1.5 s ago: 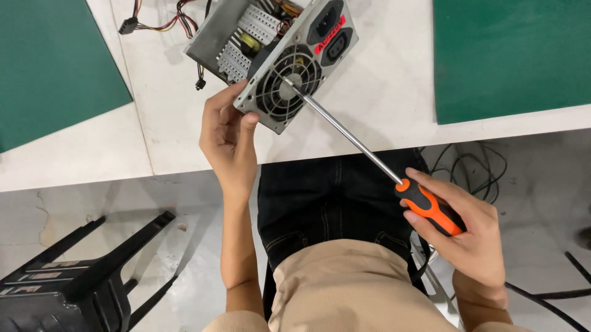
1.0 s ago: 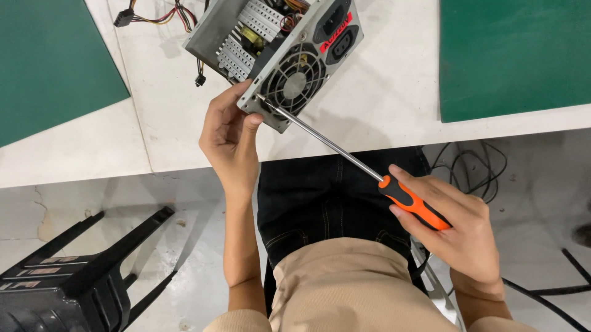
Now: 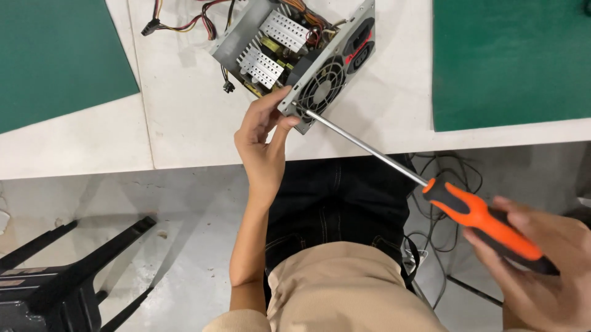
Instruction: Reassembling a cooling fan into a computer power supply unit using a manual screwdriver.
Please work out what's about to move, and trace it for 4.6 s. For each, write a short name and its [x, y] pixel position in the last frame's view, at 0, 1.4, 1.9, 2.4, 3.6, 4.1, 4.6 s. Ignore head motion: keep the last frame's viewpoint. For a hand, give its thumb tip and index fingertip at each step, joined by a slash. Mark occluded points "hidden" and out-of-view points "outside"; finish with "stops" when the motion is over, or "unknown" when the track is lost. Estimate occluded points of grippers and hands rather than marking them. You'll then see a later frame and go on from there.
open grey power supply unit: [294, 53] [296, 56] [297, 54] [300, 55] [304, 59] stops
orange and black screwdriver: [427, 184] [424, 179] [424, 172] [431, 174] stops
small silver screw: [295, 104] [299, 110] [302, 112] [314, 112] [315, 118] stops
left hand: [294, 112]/[286, 91] [299, 117]/[289, 96] [300, 118]/[292, 98] [310, 121]/[302, 116] [314, 123]/[305, 105] stops
right hand: [476, 244]/[512, 204] [474, 222]/[509, 211] [468, 213]/[481, 184] [456, 206]/[442, 182] [461, 205]/[470, 176] [462, 209]/[461, 170] [469, 203]/[478, 174]

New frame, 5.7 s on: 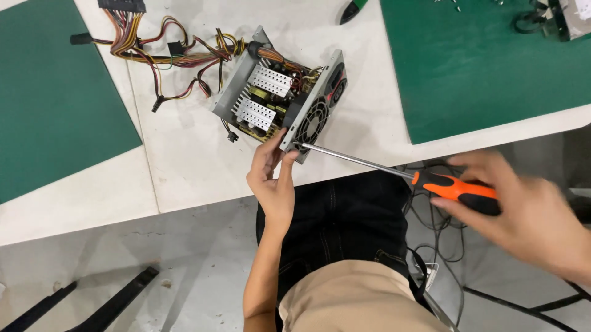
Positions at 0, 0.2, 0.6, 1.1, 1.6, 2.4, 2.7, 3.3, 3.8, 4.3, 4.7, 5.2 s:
orange and black screwdriver: [413, 177] [410, 188] [408, 186] [415, 188] [405, 197] [430, 202] [502, 76] [490, 107] [434, 183] [429, 195] [416, 199] [424, 209]
small silver screw: hidden hidden hidden hidden hidden hidden outside [470, 8] [355, 85] [336, 104] [314, 115] [320, 125]
left hand: [295, 150]/[284, 133] [291, 150]/[282, 135] [293, 151]/[286, 137] [301, 156]/[297, 144] [302, 156]/[300, 149] [311, 161]/[303, 152] [315, 153]/[310, 154] [352, 143]/[347, 130] [354, 91]/[360, 74] [321, 104]/[320, 102] [311, 113]/[311, 111] [317, 117]/[320, 120]
right hand: [445, 202]/[450, 174] [460, 195]/[447, 187] [432, 216]/[435, 202] [451, 193]/[451, 181] [418, 222]/[433, 225] [454, 221]/[447, 216] [502, 93]/[501, 90] [493, 128]/[481, 120] [451, 205]/[437, 194] [441, 216]/[434, 191] [428, 220]/[422, 195] [438, 232]/[430, 209]

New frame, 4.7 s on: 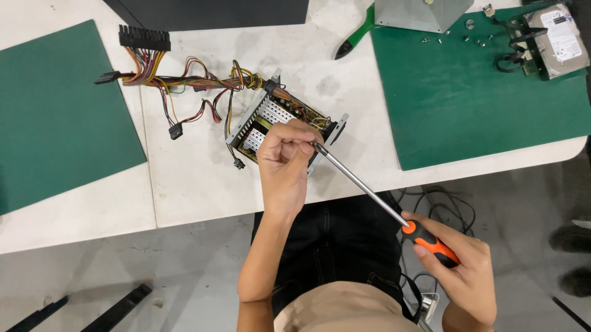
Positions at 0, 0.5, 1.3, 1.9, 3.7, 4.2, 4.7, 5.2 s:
orange and black screwdriver: [406, 224] [413, 234] [439, 203] [418, 218] [425, 206] [411, 209] [402, 223] [412, 211]
small silver screw: [312, 143] [317, 152] [426, 82] [352, 132] [315, 158] [318, 157] stops
left hand: [309, 143]/[309, 141] [313, 146]/[316, 149] [302, 186]/[284, 149] [266, 167]/[265, 164] [253, 158]/[257, 181] [253, 155]/[256, 179] [253, 153]/[259, 175] [261, 155]/[269, 171]
right hand: [417, 245]/[412, 221] [426, 257]/[420, 234] [440, 225]/[424, 211] [422, 244]/[428, 224] [489, 268]/[514, 238] [472, 250]/[487, 226] [457, 274]/[450, 256] [458, 248]/[467, 239]

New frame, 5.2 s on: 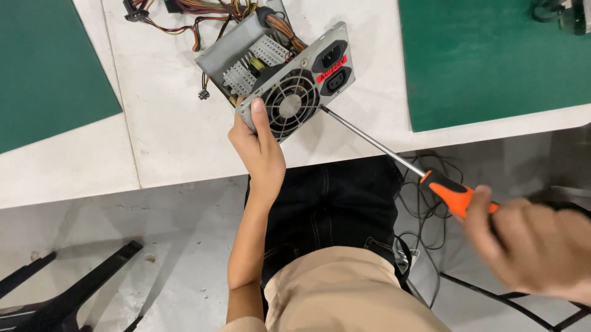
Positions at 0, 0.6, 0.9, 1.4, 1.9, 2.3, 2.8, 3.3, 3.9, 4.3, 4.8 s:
open grey power supply unit: [277, 74] [280, 73] [281, 69] [286, 67] [292, 68] [293, 65] [291, 67] [287, 63] [286, 61] [283, 61] [280, 64]
orange and black screwdriver: [424, 175] [450, 149] [450, 155] [454, 143] [456, 140] [451, 141] [461, 123] [451, 134] [450, 137] [446, 135] [451, 131]
small silver screw: [321, 107] [330, 106] [332, 100] [332, 98] [338, 100] [338, 96] [340, 97] [335, 95] stops
left hand: [257, 103]/[266, 125] [271, 109]/[280, 131] [270, 107]/[281, 124] [271, 105]/[281, 123] [275, 105]/[282, 129] [281, 107]/[291, 119] [288, 109]/[287, 141] [281, 106]/[285, 127] [274, 103]/[286, 112] [275, 102]/[287, 106] [270, 102]/[282, 116]
right hand: [472, 215]/[482, 206] [475, 186]/[515, 169] [487, 165]/[488, 165] [470, 166]/[510, 129] [527, 167]/[513, 142] [483, 162]/[491, 139] [479, 149]/[495, 117] [479, 167]/[508, 130] [481, 167]/[500, 139] [467, 160]/[501, 145] [469, 159]/[501, 127]

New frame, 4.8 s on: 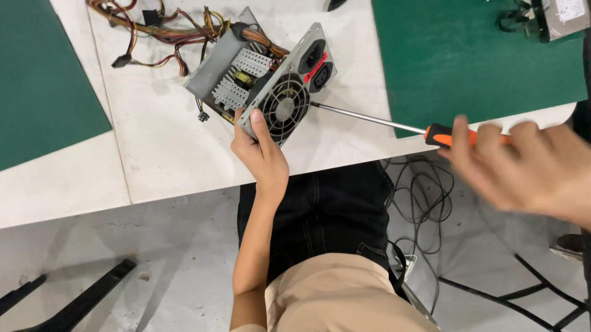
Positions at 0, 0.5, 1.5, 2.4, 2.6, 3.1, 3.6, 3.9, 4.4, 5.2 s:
orange and black screwdriver: [426, 133] [425, 137] [425, 129] [425, 125] [425, 118] [421, 124] [421, 123] [423, 117] [417, 138] [421, 131]
left hand: [252, 114]/[266, 126] [254, 113]/[267, 121] [262, 115]/[274, 124] [255, 114]/[260, 139] [259, 111]/[270, 124] [255, 110]/[262, 137] [252, 109]/[258, 138] [251, 108]/[260, 135] [241, 108]/[253, 132] [250, 112]/[265, 118]
right hand: [445, 158]/[470, 127] [455, 172]/[463, 135] [456, 144]/[474, 123] [489, 163]/[516, 127] [484, 152]/[527, 157] [490, 161]/[505, 175] [499, 160]/[487, 149] [484, 152]/[496, 123] [476, 179]/[480, 156] [477, 167]/[484, 132]

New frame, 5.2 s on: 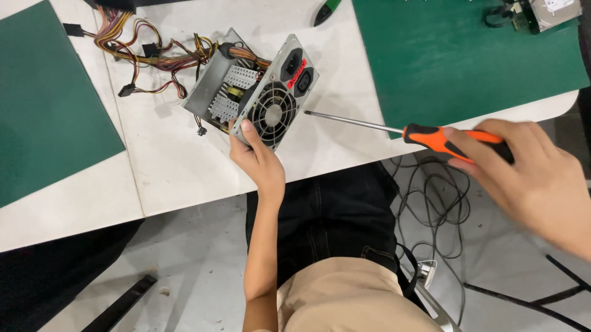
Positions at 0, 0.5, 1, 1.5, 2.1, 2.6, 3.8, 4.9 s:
open grey power supply unit: [252, 92] [267, 102] [268, 104] [268, 104] [268, 104] [268, 104] [268, 104] [256, 95]
orange and black screwdriver: [403, 132] [439, 141] [457, 56] [465, 79] [413, 165] [402, 181] [397, 182] [408, 202]
small silver screw: hidden hidden outside outside [327, 76] [299, 92] [296, 85] [310, 147]
left hand: [243, 125]/[258, 130] [288, 148]/[280, 131] [296, 158]/[265, 130] [289, 136]/[288, 120] [326, 82]/[329, 77] [292, 85]/[306, 93] [293, 81]/[310, 87] [257, 139]/[259, 139]
right hand: [459, 162]/[460, 128] [452, 167]/[444, 158] [454, 77]/[468, 57] [463, 103]/[464, 82] [427, 192]/[420, 162] [414, 206]/[409, 178] [400, 198]/[415, 177] [418, 217]/[424, 197]

